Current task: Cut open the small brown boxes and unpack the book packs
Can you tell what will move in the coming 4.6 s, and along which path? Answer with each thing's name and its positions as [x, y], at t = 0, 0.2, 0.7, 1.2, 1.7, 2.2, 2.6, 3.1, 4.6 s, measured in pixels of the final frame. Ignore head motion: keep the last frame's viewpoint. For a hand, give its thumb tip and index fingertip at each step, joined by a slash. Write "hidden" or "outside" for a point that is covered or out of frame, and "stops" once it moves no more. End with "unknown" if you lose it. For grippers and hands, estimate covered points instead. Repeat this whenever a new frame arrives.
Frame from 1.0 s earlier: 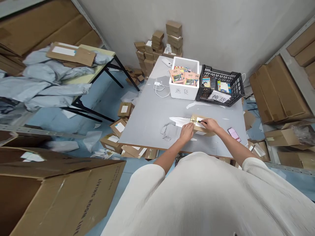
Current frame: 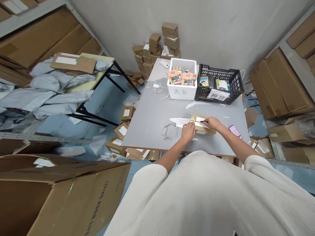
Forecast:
black and yellow utility knife: [203, 122] [207, 123] [218, 126] [224, 130] [227, 129] [229, 127] [222, 129] [219, 126] [219, 131]
left hand: [194, 129]/[195, 123] [195, 128]/[195, 122] [195, 128]/[196, 122] [194, 129]/[196, 123] [210, 135]/[212, 127] [207, 133]/[210, 126] [204, 133]/[206, 125] [203, 133]/[206, 127] [205, 125]/[209, 117]
right hand: [204, 122]/[205, 125] [208, 123]/[208, 126] [217, 127]/[218, 129] [223, 130]/[224, 132] [227, 130]/[224, 130] [230, 128]/[227, 127] [225, 129]/[223, 131] [222, 127]/[219, 127] [220, 133]/[218, 129]

